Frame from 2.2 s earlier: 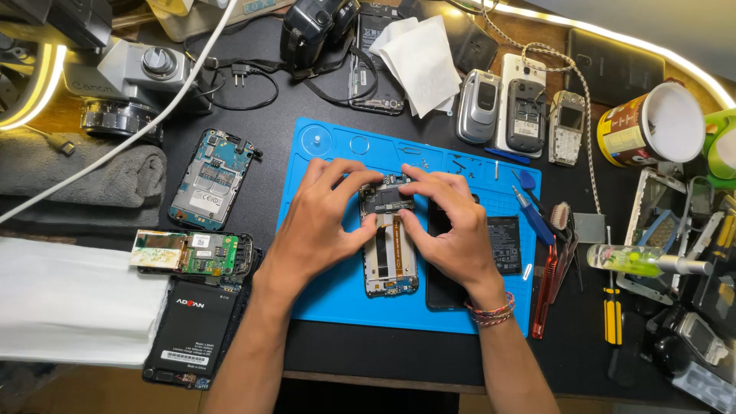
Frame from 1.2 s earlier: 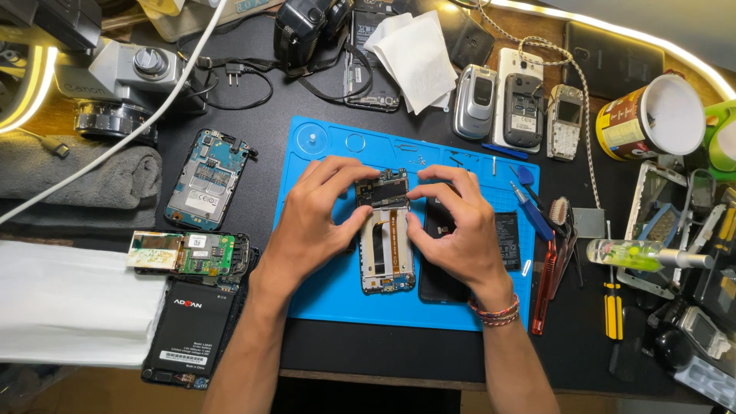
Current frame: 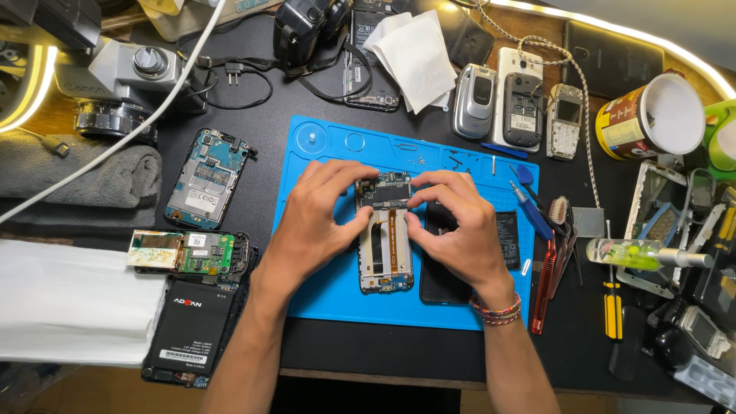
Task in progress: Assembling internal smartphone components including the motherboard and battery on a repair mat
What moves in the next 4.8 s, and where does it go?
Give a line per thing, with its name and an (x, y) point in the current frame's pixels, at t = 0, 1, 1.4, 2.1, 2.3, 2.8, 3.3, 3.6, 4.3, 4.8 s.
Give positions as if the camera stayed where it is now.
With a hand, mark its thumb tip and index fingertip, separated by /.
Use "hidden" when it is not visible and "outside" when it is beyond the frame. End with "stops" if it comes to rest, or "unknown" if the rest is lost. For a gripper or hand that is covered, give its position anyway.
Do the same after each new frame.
left hand: (366, 206)/(380, 170) (365, 204)/(351, 190) (358, 203)/(351, 192) (340, 193)/(341, 192) (342, 198)/(342, 188) (342, 196)/(343, 193) (357, 214)/(359, 178) (361, 212)/(361, 178) (369, 206)/(363, 181) (375, 208)/(373, 180)

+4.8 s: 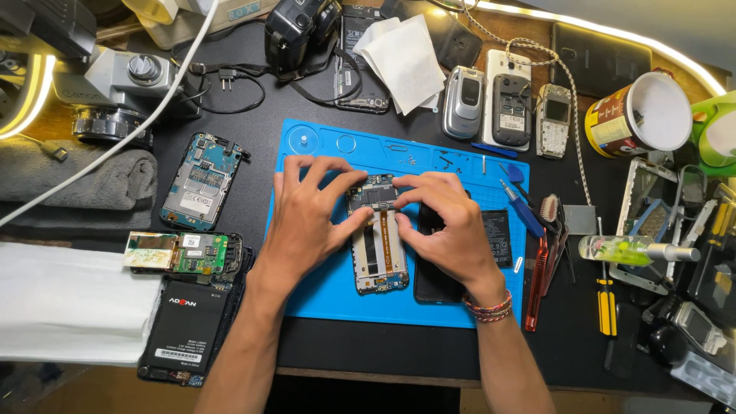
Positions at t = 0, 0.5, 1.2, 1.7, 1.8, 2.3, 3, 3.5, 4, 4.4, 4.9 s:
open smartphone chassis with orange flex cable: (377, 235) (377, 236) (378, 236) (375, 238) (376, 238) (377, 242) (391, 246) (401, 240) (400, 237) (396, 235) (385, 238)
smartphone motherboard with black shield: (373, 193) (371, 194) (370, 195) (367, 197) (367, 198) (367, 202) (388, 210) (404, 232) (403, 227) (399, 224) (392, 213)
left hand: (366, 206)/(364, 179) (365, 207)/(361, 180) (367, 207)/(361, 180) (365, 215)/(347, 182) (367, 214)/(349, 182) (365, 217)/(347, 187) (383, 232)/(373, 191) (395, 248)/(386, 224) (397, 241)/(387, 224) (399, 235)/(387, 224) (390, 211)/(383, 212)
right hand: (399, 211)/(396, 206) (397, 211)/(396, 207) (397, 211)/(396, 207) (399, 213)/(396, 206) (398, 214)/(396, 205) (392, 217)/(391, 192) (405, 230)/(407, 179) (412, 244)/(442, 203) (414, 244)/(443, 207) (415, 240)/(440, 202) (405, 230)/(425, 183)

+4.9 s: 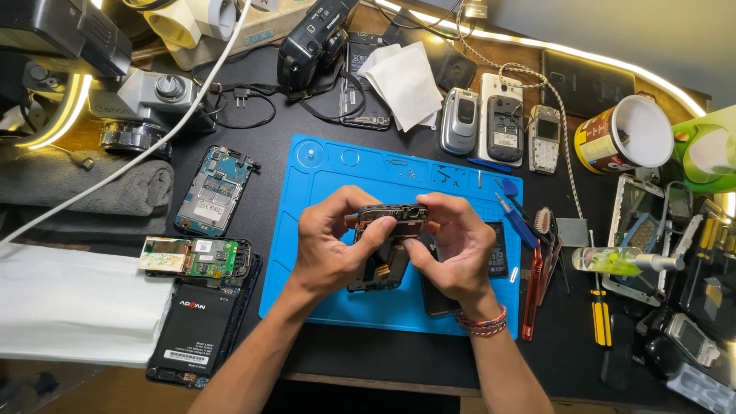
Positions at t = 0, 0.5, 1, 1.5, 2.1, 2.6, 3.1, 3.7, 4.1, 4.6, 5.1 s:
open smartphone chassis with orange flex cable: (385, 245) (391, 249) (393, 246) (394, 250) (397, 257) (396, 261) (395, 249) (397, 251) (414, 246) (412, 249) (402, 251)
smartphone motherboard with black shield: (392, 222) (398, 219) (401, 215) (404, 220) (410, 235) (408, 229) (402, 210) (401, 210) (415, 211) (410, 207) (401, 209)
left hand: (390, 220)/(383, 221) (397, 219)/(388, 220) (402, 222)/(391, 220) (402, 230)/(387, 231) (407, 246)/(394, 242) (394, 224)/(389, 237) (395, 220)/(383, 220) (399, 221)/(384, 220) (388, 223)/(393, 219) (389, 224)/(386, 223) (394, 223)/(387, 217)
right hand: (403, 238)/(422, 195) (417, 217)/(414, 211) (420, 211)/(415, 206) (421, 216)/(416, 217) (423, 228)/(422, 227) (417, 229)/(422, 228) (413, 215)/(410, 213) (411, 219)/(410, 216) (426, 217)/(424, 210) (427, 217)/(417, 211) (419, 226)/(407, 206)

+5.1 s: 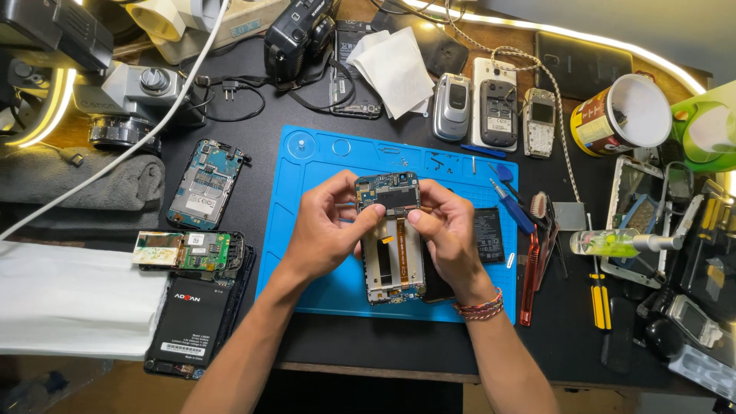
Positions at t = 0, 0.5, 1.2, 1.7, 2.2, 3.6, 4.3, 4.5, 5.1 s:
right hand: (408, 211)/(395, 191) (395, 217)/(392, 194) (399, 215)/(390, 201) (401, 217)/(391, 203) (398, 205)/(387, 191) (393, 199)/(382, 190) (398, 204)/(387, 193) stops

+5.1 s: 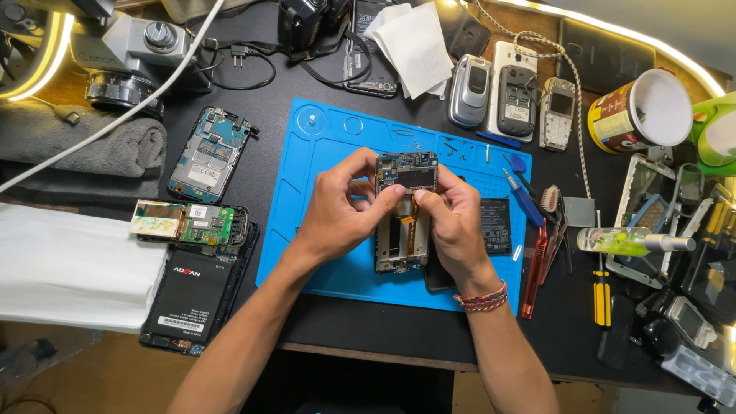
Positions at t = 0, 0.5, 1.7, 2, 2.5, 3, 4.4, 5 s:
open smartphone chassis with orange flex cable: (404, 213) (385, 211) (383, 213) (384, 213) (386, 213) (384, 212) (403, 203) (408, 202)
smartphone motherboard with black shield: (407, 173) (390, 176) (386, 174) (387, 175) (388, 171) (386, 168) (410, 162) (416, 159)
left hand: (397, 187)/(390, 181) (395, 191)/(388, 173) (385, 185)/(388, 171) (386, 186)/(388, 174) (387, 184)/(388, 166) (386, 182)/(385, 162) (383, 195)/(400, 159) (395, 197)/(405, 155)
right hand: (415, 192)/(405, 179) (400, 199)/(389, 185) (392, 205)/(387, 176) (391, 200)/(387, 177) (390, 206)/(389, 174) (387, 215)/(389, 170) (410, 186)/(409, 164) (415, 183)/(416, 164)

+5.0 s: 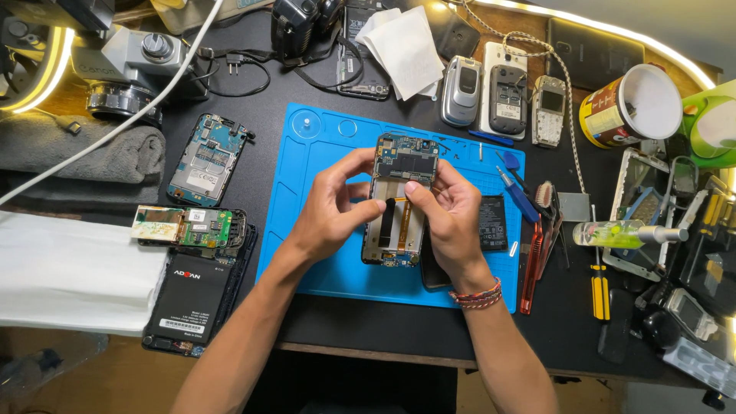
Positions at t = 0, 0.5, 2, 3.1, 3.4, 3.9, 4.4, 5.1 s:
open smartphone chassis with orange flex cable: (399, 200) (398, 200) (397, 200) (397, 215) (391, 219) (392, 217) (392, 219) (404, 200)
smartphone motherboard with black shield: (406, 159) (406, 160) (409, 160) (400, 173) (394, 176) (397, 175) (394, 177) (415, 157)
left hand: (386, 196)/(395, 155) (390, 179)/(395, 158) (382, 173)/(385, 160) (380, 180)/(387, 185) (377, 178)/(382, 182) (372, 183)/(380, 188) (369, 185)/(373, 196) (376, 214)/(397, 197)
right hand: (406, 182)/(406, 163) (402, 185)/(407, 164) (403, 186)/(412, 165) (399, 193)/(397, 176) (393, 197)/(391, 178) (395, 197)/(393, 177) (392, 198)/(389, 182) (415, 177)/(414, 159)

